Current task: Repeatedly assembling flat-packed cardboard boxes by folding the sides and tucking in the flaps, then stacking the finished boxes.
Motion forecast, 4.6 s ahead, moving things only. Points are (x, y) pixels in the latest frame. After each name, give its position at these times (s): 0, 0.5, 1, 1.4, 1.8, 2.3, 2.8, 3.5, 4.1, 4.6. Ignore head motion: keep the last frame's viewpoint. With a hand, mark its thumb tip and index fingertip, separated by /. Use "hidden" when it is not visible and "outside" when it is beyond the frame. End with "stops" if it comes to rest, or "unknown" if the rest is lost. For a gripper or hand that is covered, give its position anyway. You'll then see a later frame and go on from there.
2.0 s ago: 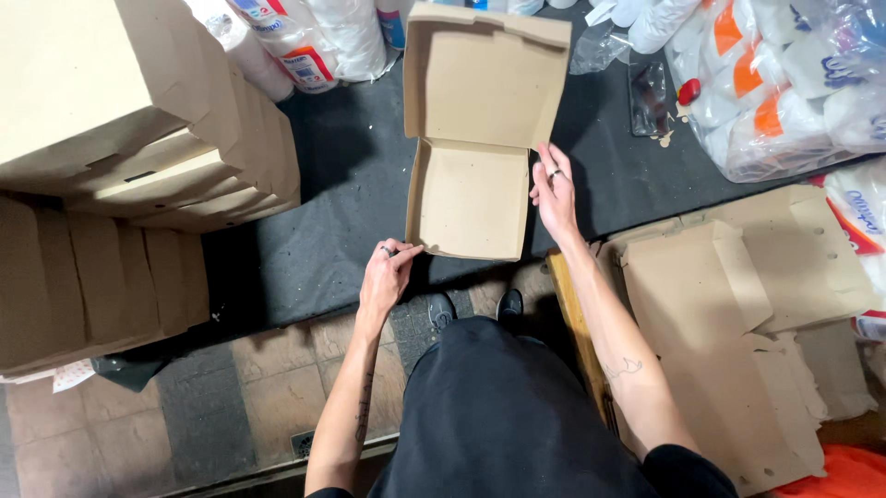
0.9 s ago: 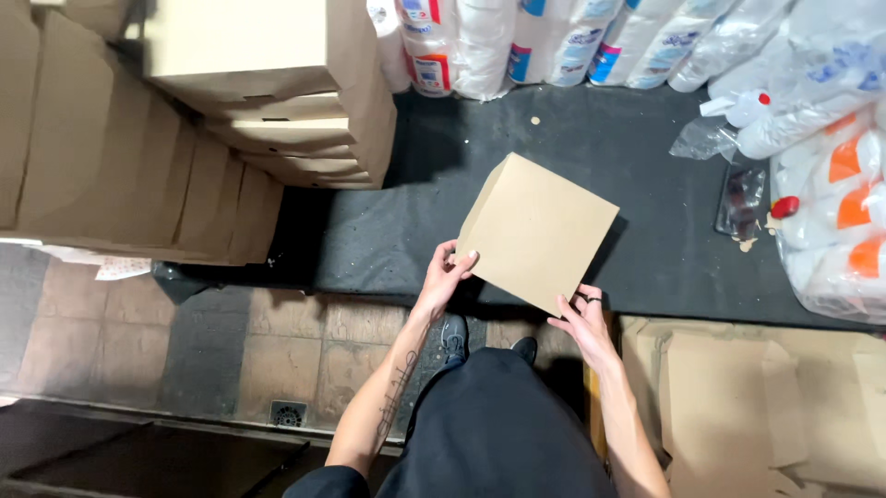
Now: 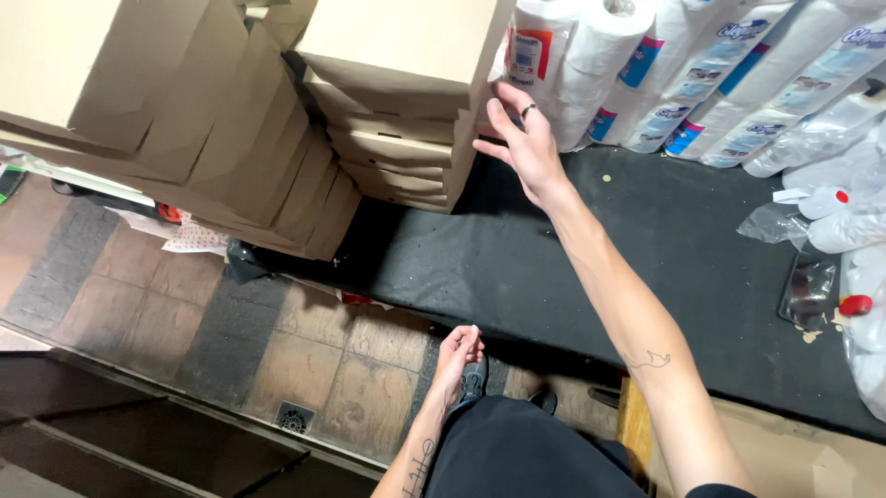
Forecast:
brown cardboard box: (789, 470) (789, 470) (789, 470) (789, 470) outside outside outside outside outside (680, 274)
left hand: (476, 327)/(481, 337) (508, 321)/(509, 325) (637, 442)/(645, 444) (629, 452)/(639, 455) (635, 455)/(637, 452) (650, 457)/(652, 453) (672, 461)/(670, 456) (675, 469)/(724, 474) (644, 492)/(654, 488) (597, 418)/(599, 413)
right hand: (493, 102)/(496, 84) (477, 142)/(478, 113) (656, 351)/(639, 344) outside outside (711, 484)/(722, 487) (711, 459)/(724, 463) outside (827, 476)/(828, 468) (547, 301)/(546, 297)

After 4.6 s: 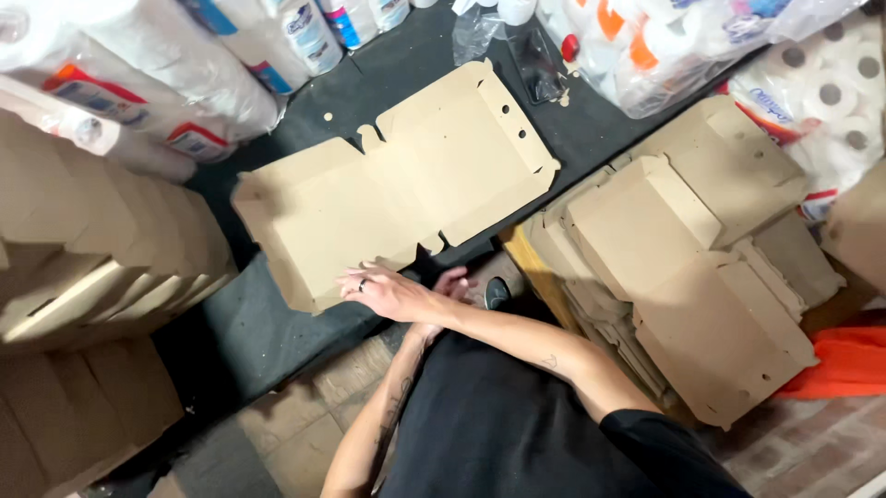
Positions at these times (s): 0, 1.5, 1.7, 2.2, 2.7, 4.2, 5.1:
brown cardboard box: (399, 187) (397, 195) (394, 191) (417, 173) (403, 177) (384, 165) (367, 167)
left hand: (489, 313)/(490, 304) (433, 251)/(423, 234) (436, 248)/(416, 234) (390, 311)/(375, 283) (365, 291)/(358, 283) (421, 258)/(409, 239) (444, 222)/(431, 227)
right hand: (345, 296)/(344, 292) (442, 243)/(441, 232) (451, 245)/(445, 240) (455, 221)/(445, 215) (398, 257)/(408, 255) (506, 238)/(492, 231) (507, 229)/(503, 226)

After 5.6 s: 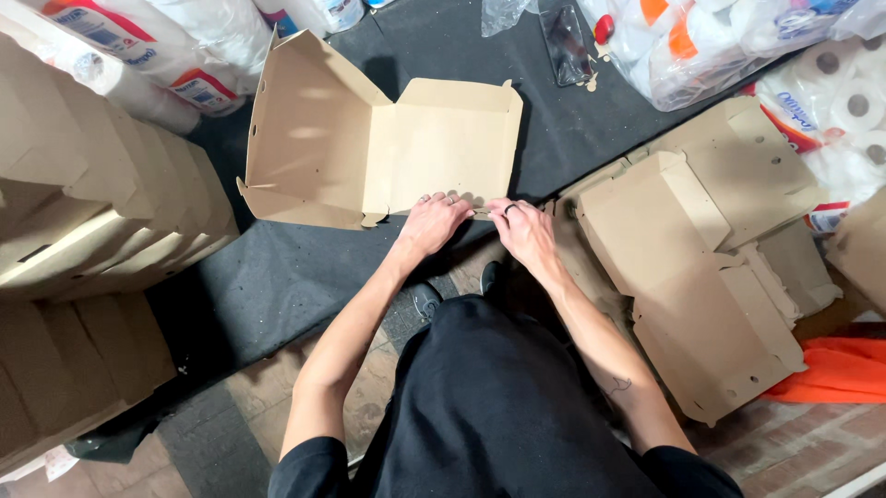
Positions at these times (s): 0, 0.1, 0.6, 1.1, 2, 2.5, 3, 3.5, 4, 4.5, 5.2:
brown cardboard box: (381, 145) (380, 145) (379, 144) (386, 153) (381, 156) (378, 154) (384, 156) (377, 150) (372, 158) (400, 140) (390, 142)
left hand: (472, 212)/(464, 214) (473, 213)/(465, 215) (471, 214)/(464, 217) (484, 233)/(461, 240) (491, 128)/(489, 119) (495, 124)/(493, 122) (487, 126)/(494, 124) (327, 236)/(342, 219) (337, 224)/(327, 229) (383, 221)/(378, 223) (376, 221)/(377, 228)
right hand: (490, 215)/(493, 212) (487, 215)/(491, 213) (496, 218)/(499, 207) (516, 182)/(519, 174) (534, 132)/(523, 125) (517, 127)/(507, 126) (532, 127)/(523, 120) (419, 247)/(411, 226) (384, 225)/(392, 230) (423, 210)/(420, 210) (421, 205)/(409, 196)

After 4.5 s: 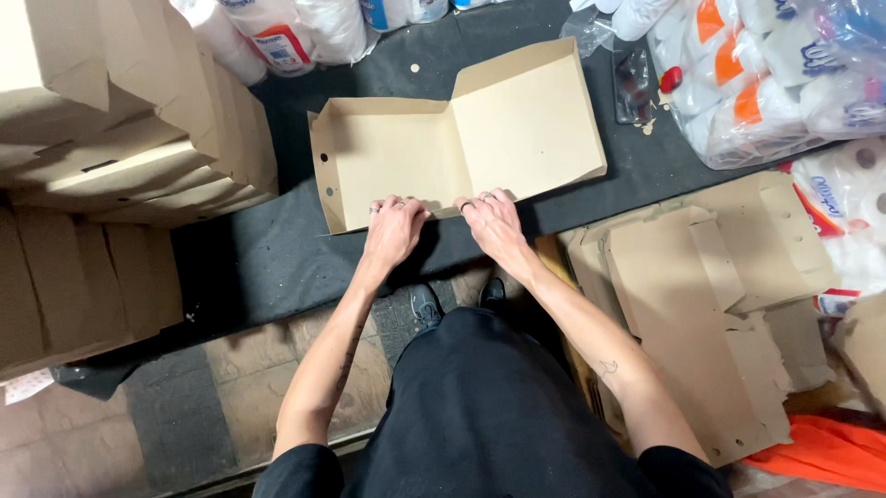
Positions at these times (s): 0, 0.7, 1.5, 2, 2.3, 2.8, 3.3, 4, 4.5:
brown cardboard box: (464, 141) (455, 141) (449, 137) (447, 133) (440, 134) stops
left hand: (429, 215)/(422, 216) (424, 213)/(422, 220) (414, 231)/(411, 223) (423, 280)/(432, 271) (450, 252)/(447, 247) (465, 243)/(461, 244) (391, 252)/(400, 246) (388, 247)/(395, 240) (404, 250)/(397, 244)
right hand: (469, 213)/(466, 212) (469, 208)/(460, 197) (457, 210)/(438, 185) (444, 288)/(428, 259) (487, 256)/(493, 252) (499, 242)/(503, 241) (499, 241)/(498, 240) (432, 259)/(427, 241) (427, 251)/(422, 239)

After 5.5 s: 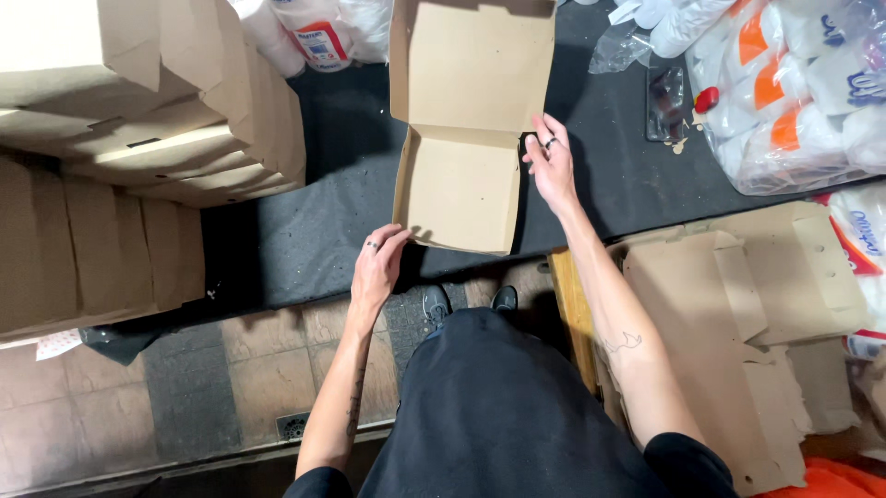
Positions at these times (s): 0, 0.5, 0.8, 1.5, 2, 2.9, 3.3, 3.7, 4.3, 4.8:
brown cardboard box: (467, 131) (459, 188) (460, 188) (461, 189) (464, 188) (403, 112) outside outside hidden hidden
brown cardboard box: (713, 360) (713, 360) (713, 360) (713, 360) (713, 360) (713, 360) (713, 360) (713, 360) (713, 360) (840, 381)
left hand: (401, 244)/(411, 236) (362, 217)/(390, 232) (386, 220)/(395, 240) (397, 223)/(394, 235) (396, 226)/(397, 233) (376, 257)/(384, 238) (372, 281)/(376, 283) (368, 291)/(372, 296) (492, 269)/(484, 271) (522, 256)/(514, 255)
right hand: (531, 137)/(537, 117) (531, 217)/(527, 223) (511, 230)/(517, 224) (504, 236)/(518, 231) (505, 233)/(519, 236) (480, 217)/(494, 176) outside (66, 9)/outside (570, 270)/(573, 284) (651, 333)/(662, 328)

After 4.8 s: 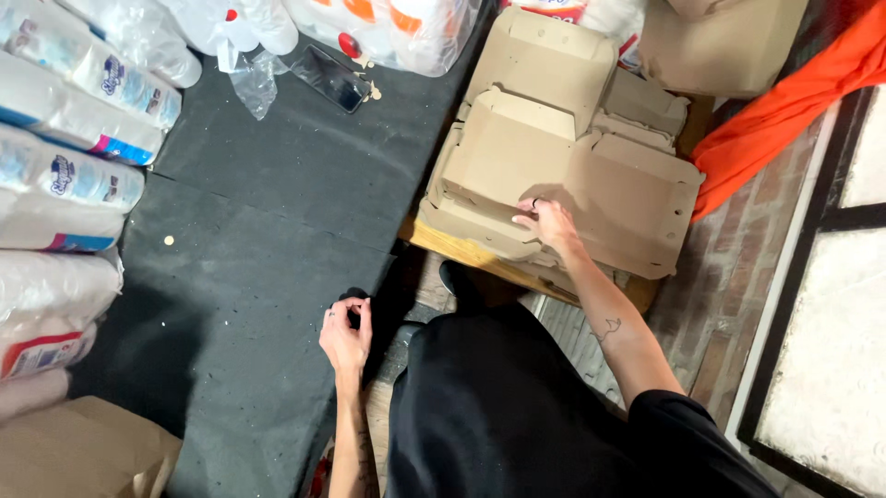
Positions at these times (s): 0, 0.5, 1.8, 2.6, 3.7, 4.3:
brown cardboard box: (570, 183) (599, 165) (150, 339) (38, 379) (87, 338) (69, 373)
left hand: (367, 301)/(362, 306) (366, 302)/(360, 307) (355, 326)/(335, 317) (329, 295)/(323, 300) (268, 366)/(268, 358) (238, 344)/(238, 336)
right hand: (514, 222)/(516, 209) (578, 201)/(580, 196) (409, 288)/(370, 281) (346, 282)/(317, 268) (302, 301)/(308, 301) (322, 307)/(331, 311)

